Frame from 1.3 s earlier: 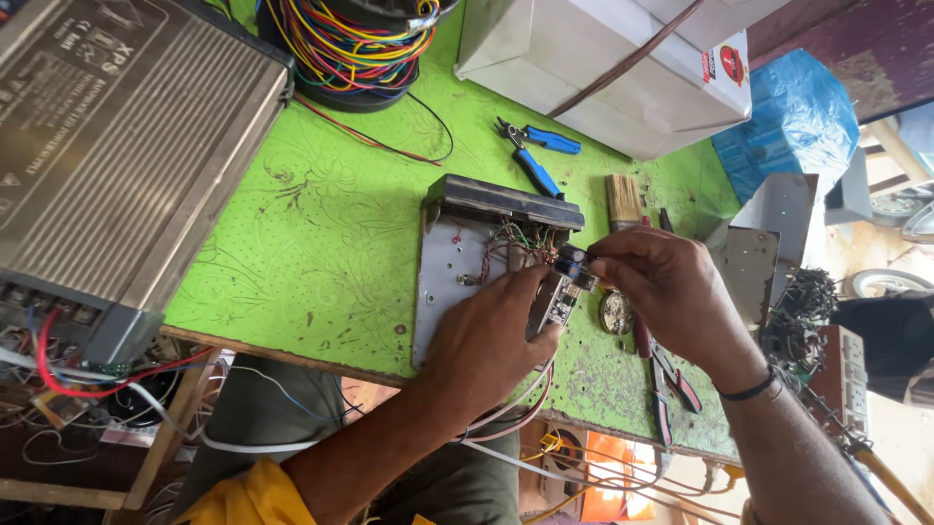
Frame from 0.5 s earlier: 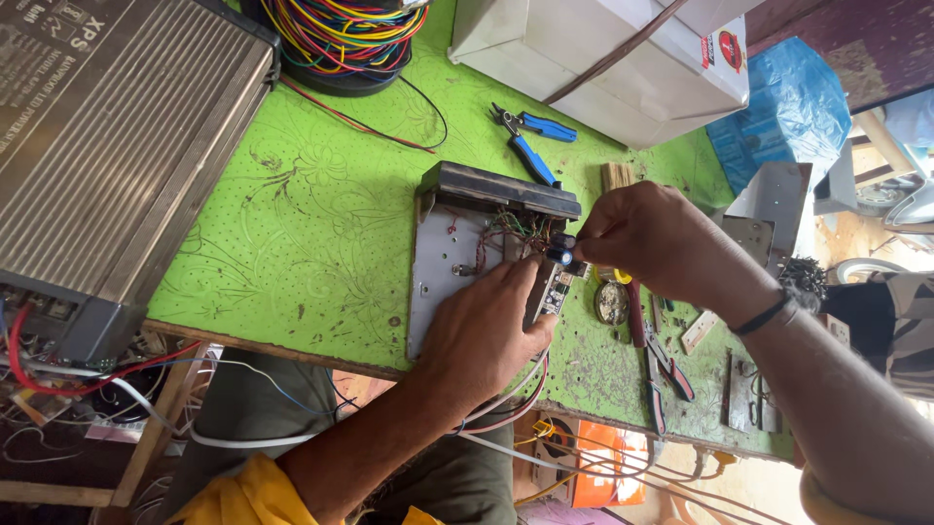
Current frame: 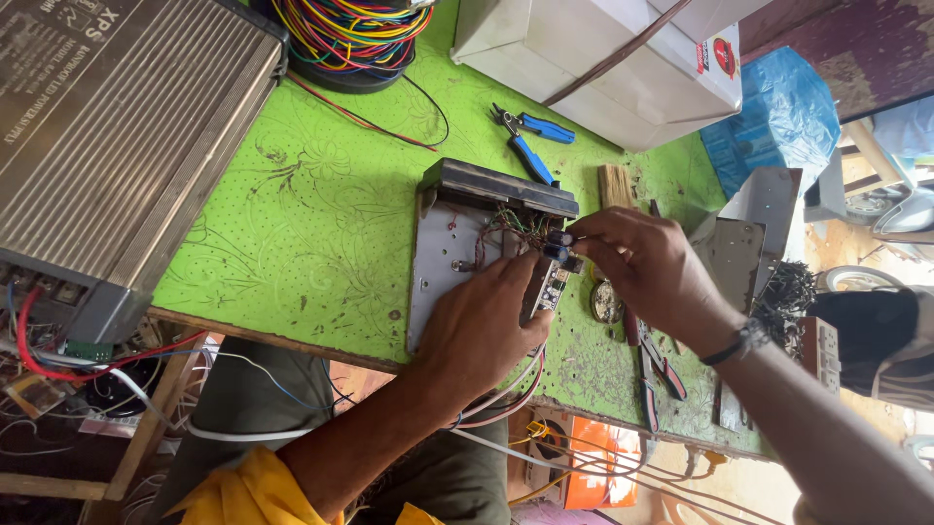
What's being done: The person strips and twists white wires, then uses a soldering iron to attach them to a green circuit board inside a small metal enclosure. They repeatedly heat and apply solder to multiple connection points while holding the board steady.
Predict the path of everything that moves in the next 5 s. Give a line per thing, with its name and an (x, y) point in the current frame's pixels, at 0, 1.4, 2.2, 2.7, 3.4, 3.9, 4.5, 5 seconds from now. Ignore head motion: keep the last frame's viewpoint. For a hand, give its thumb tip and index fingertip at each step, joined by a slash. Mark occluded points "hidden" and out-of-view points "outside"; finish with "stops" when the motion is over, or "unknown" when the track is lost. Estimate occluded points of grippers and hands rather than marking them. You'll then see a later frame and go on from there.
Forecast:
green circuit board: (549, 281) (549, 283) (546, 282) (544, 282) (544, 283) (543, 280) (538, 279) (523, 278)
left hand: (549, 319)/(530, 260) (550, 319)/(530, 253) (548, 320)/(529, 254) (548, 319)/(529, 257) (548, 320)/(528, 256) (543, 318)/(532, 247) (577, 305)/(551, 229) (527, 251)/(525, 217)
right hand: (584, 248)/(577, 236) (580, 250)/(573, 242) (579, 251)/(571, 244) (572, 248)/(566, 246) (571, 248)/(568, 251) (586, 248)/(580, 243) (589, 283)/(589, 268) (561, 230)/(566, 209)

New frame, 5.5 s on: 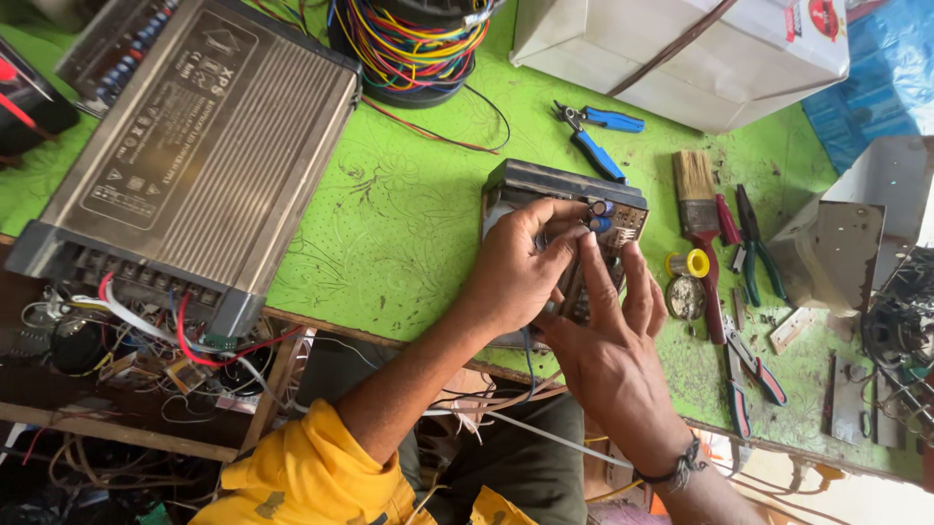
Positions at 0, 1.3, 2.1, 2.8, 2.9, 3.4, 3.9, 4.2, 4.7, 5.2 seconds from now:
green circuit board: (601, 255) (511, 304) (519, 318) stops
yellow solder spool: (690, 264) (690, 264) (690, 264) (690, 264) (690, 264) (690, 264) (635, 334) (630, 332) (647, 351) (647, 351)
thin black wire: hidden hidden (489, 358) (562, 376) (559, 374) (539, 341) (545, 335) (550, 343) (544, 344) (541, 341)
left hand: (588, 231)/(591, 210) (443, 322)/(449, 306) (481, 372)/(496, 343) (469, 398)/(479, 388) (457, 398)/(467, 383) (434, 265)/(436, 240) (456, 302)/(461, 285) (458, 297)/(463, 280) (452, 299)/(457, 281) (443, 292)/(446, 278)
right hand: (560, 343)/(541, 320) (515, 380)/(504, 318) (495, 370)/(508, 355) (478, 422)/(493, 410) (474, 426)/(487, 414) (682, 285)/(720, 275) (622, 343)/(649, 309) (628, 349)/(646, 320) (649, 356)/(665, 338) (651, 360)/(662, 355)

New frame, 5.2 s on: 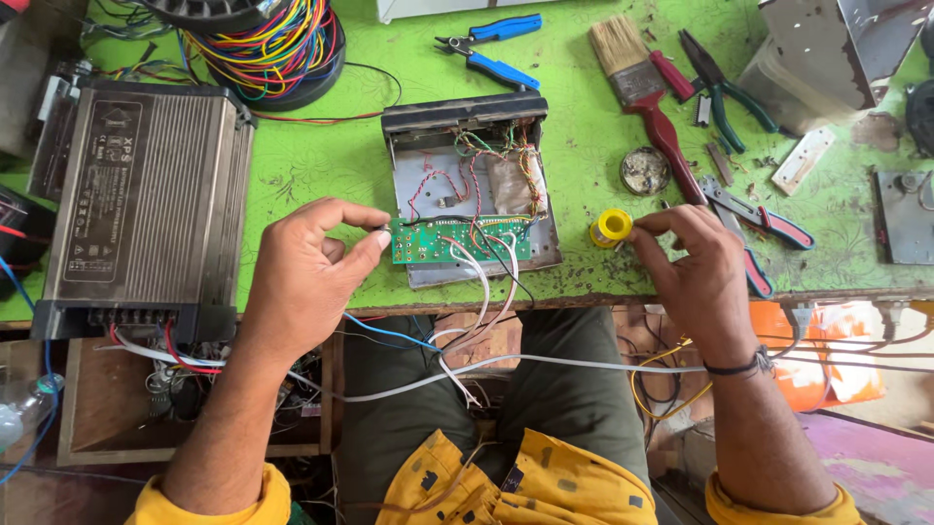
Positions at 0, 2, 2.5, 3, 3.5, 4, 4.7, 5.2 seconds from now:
blue-handled soldering iron: hidden hidden hidden (809, 337) (832, 374) (825, 371) (815, 358) (808, 354)
thin black wire: (496, 255) (492, 252) (475, 228) (494, 250) (499, 257) stops
left hand: (383, 241)/(384, 228) (394, 250)/(398, 236) (402, 247)/(408, 228) (407, 253)/(411, 230) (401, 256)/(406, 239) (402, 258)/(404, 241) (404, 256)/(406, 240) (406, 254)/(411, 237)
right hand: (637, 239)/(646, 229) outside unknown

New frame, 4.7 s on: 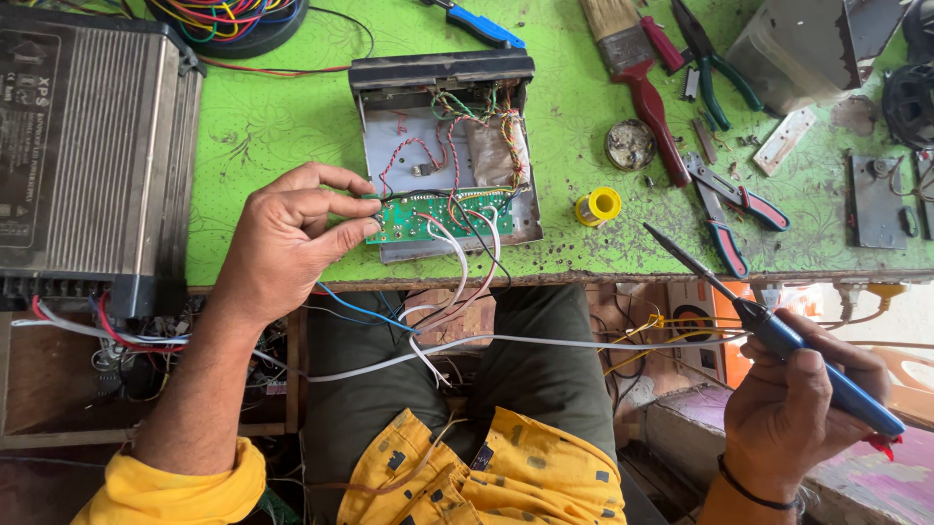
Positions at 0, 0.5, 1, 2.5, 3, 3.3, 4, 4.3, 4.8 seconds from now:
blue-handled soldering iron: (781, 338) (775, 334) (542, 352) (523, 336) (567, 334) (553, 343) (660, 330) (702, 332) (783, 338)
short blue wire: (358, 309) (358, 309) (358, 309) (358, 309) (358, 309) (358, 309) (358, 309) (358, 309) (320, 281)
left hand: (372, 227)/(375, 210) (375, 225)/(380, 207) (379, 229)/(385, 211) (383, 233)/(389, 215) (383, 236)/(387, 216) (382, 235)/(388, 218) (356, 204)/(370, 195) (351, 204)/(358, 188) (287, 254)/(275, 186)
right hand: (809, 357)/(818, 352) (781, 364)/(819, 358) (530, 384)/(557, 358) (518, 375)/(537, 338) (571, 368)/(603, 337) (562, 387)/(591, 355) (670, 360)/(698, 347) unknown

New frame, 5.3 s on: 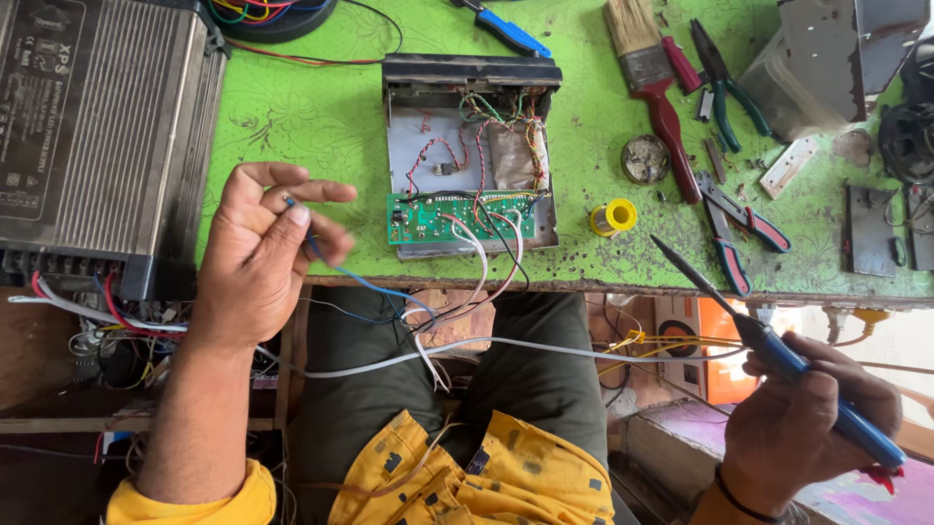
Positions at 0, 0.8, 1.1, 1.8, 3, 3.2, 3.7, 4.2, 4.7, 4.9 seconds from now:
blue-handled soldering iron: (776, 353) (770, 342) (768, 338) (631, 347) (574, 291) (564, 300) (561, 299) (628, 308) (661, 326) (800, 347)
short blue wire: (339, 271) (343, 290) (336, 290) (353, 245) (362, 236) stops
left hand: (302, 207)/(299, 181) (331, 208)/(336, 211) (339, 212)/(346, 213) (401, 229)/(389, 223) (406, 226)/(388, 225) (406, 226)/(388, 227) (406, 226)/(387, 227) (405, 228)/(386, 230) stops
right hand: (822, 383)/(824, 378) (814, 373)/(815, 369) (811, 367)/(813, 364) (656, 374)/(687, 343) (585, 311)/(612, 291) (578, 330)/(603, 302) (575, 332)/(603, 299) (661, 354)/(676, 316) (702, 359)/(711, 325) (803, 369)/(827, 344)

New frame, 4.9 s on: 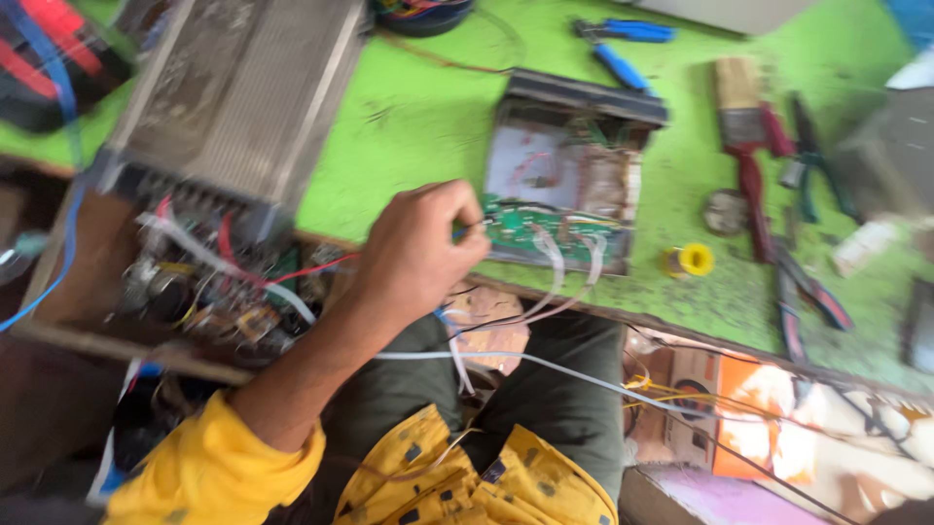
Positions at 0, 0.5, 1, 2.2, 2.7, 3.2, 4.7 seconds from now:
blue-handled soldering iron: (850, 432) outside hidden hidden hidden hidden hidden
short blue wire: (458, 233) (468, 286) stops
left hand: (480, 233)/(465, 225) (416, 254)/(390, 216) (486, 256)/(478, 123) (481, 264)/(490, 245) (488, 249)/(487, 224) (483, 230)/(485, 200) (459, 258)/(432, 239)
right hand: (851, 456)/(879, 436) outside (775, 384)/(810, 359) (619, 286)/(600, 240) (610, 250)/(601, 210) (617, 232)/(632, 215) (607, 262)/(632, 215)

